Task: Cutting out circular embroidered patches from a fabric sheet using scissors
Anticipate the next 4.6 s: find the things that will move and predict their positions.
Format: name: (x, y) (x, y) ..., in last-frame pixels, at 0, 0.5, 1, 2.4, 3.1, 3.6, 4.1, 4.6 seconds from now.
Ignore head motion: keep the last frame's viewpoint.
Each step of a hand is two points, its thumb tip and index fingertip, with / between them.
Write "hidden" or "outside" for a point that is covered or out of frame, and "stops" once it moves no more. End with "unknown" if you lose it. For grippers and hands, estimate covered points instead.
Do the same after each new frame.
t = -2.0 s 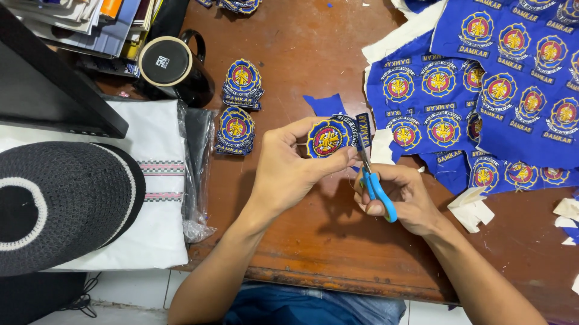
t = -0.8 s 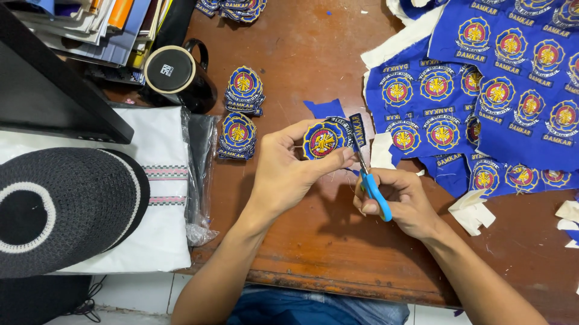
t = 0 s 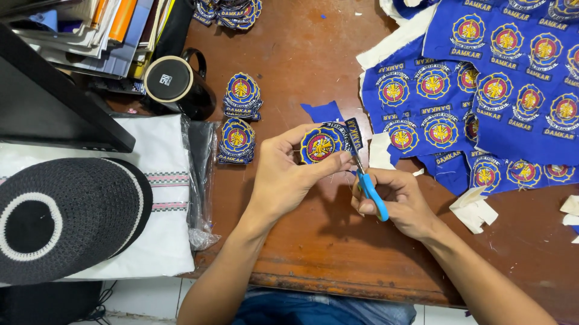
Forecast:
round embroidered DAMKAR patch: (327, 144) (327, 144) (329, 144) (332, 156) (335, 159) stops
left hand: (347, 157)/(335, 130) (348, 155)/(337, 130) (347, 154)/(336, 131) (346, 148)/(337, 135) (350, 156)/(342, 141) (351, 155)/(343, 141) (354, 160)/(345, 145) (354, 155)/(344, 139)

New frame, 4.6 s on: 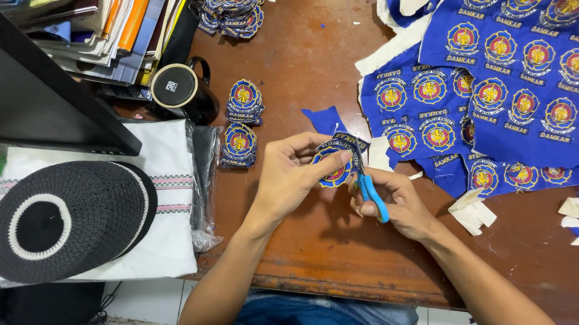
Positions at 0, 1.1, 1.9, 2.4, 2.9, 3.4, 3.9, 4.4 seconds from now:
blue-handled scissors: (365, 179) (406, 147) (368, 179) (359, 187) stops
round embroidered DAMKAR patch: (336, 161) (363, 174) (305, 150) (305, 156) stops
left hand: (352, 157)/(343, 142) (374, 168)/(365, 149) (326, 136)/(326, 133) (321, 142)/(319, 142) (321, 143)/(319, 142) (324, 145)/(322, 144) stops
right hand: (353, 206)/(356, 201) (383, 164)/(407, 169) (365, 217)/(381, 214) (357, 223)/(375, 219) stops

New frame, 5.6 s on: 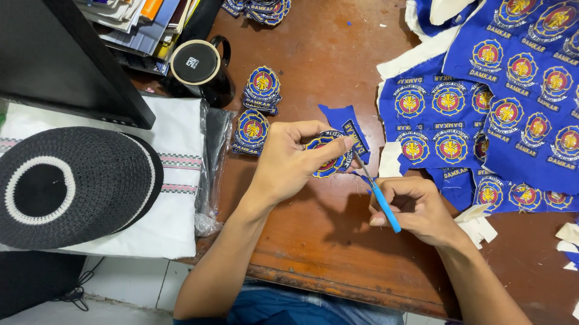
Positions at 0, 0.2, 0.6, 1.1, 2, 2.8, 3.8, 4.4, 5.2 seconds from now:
round embroidered DAMKAR patch: (332, 152) (332, 151) (333, 146) (342, 143) (347, 144) (345, 142) (340, 141) (340, 144) (335, 147)
left hand: (354, 141)/(350, 140) (352, 139)/(349, 138) (349, 130)/(346, 130) (358, 130)/(354, 132) (362, 129)/(357, 131) (363, 128)/(358, 129) (354, 127)/(350, 128) (352, 133)/(349, 130) (354, 137)/(352, 135)
right hand: (366, 222)/(389, 221) (367, 221)/(390, 220) (369, 221)/(389, 220) (364, 211)/(381, 213) (359, 205)/(382, 211) (358, 205)/(380, 212) (363, 208)/(386, 212) (360, 210)/(386, 213) (362, 213)/(389, 215)

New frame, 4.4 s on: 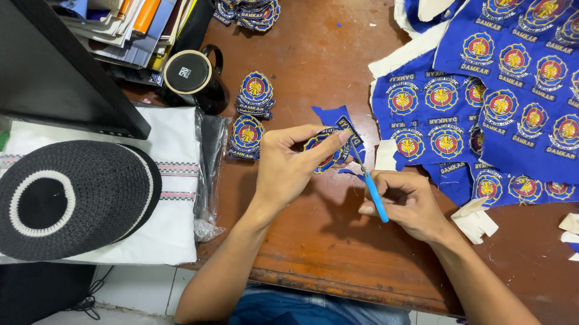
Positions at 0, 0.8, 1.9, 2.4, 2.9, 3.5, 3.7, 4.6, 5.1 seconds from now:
round embroidered DAMKAR patch: (330, 147) (325, 150) (323, 143) (329, 147) (329, 141) (338, 145) (340, 147) stops
left hand: (341, 135)/(339, 133) (343, 139)/(341, 137) (339, 131)/(334, 125) (341, 137)/(340, 130) (345, 126)/(343, 123) (349, 129)/(344, 125) (351, 132)/(347, 127) (355, 133)/(350, 125) (356, 133)/(351, 126)

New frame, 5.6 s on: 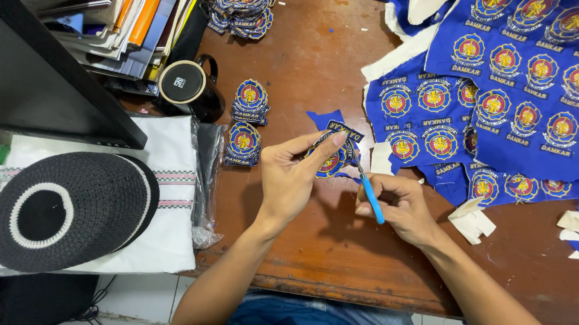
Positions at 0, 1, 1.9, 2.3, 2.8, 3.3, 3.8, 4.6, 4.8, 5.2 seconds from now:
round embroidered DAMKAR patch: (334, 151) (333, 151) (322, 150) (319, 150) (317, 153) (316, 152) (318, 151) (328, 149) stops
left hand: (346, 137)/(341, 130) (345, 135)/(342, 130) (337, 134)/(332, 131) (331, 139)/(327, 137) (332, 141)/(328, 132) (334, 141)/(329, 134) (336, 138)/(329, 128) (344, 136)/(337, 127) stops

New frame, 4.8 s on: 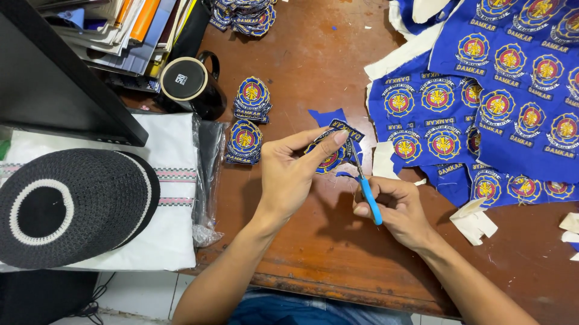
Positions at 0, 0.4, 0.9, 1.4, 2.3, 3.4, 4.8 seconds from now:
blue-handled scissors: (364, 181) (363, 181) (362, 181) (363, 181) (408, 152) (421, 154) (402, 150)
round embroidered DAMKAR patch: (332, 148) (333, 148) (332, 148) (332, 148) (344, 153) (377, 173) (351, 111)
left hand: (347, 135)/(340, 126) (349, 136)/(342, 127) (347, 137)/(341, 129) (347, 134)/(340, 127) (357, 142)/(352, 137) (393, 157)/(391, 156) (337, 153)/(348, 119)
right hand: (349, 207)/(365, 212) (349, 206)/(365, 212) (351, 206)/(365, 212) (350, 207)/(365, 212) (384, 169)/(401, 183) (394, 165)/(418, 181) (389, 175)/(398, 168)

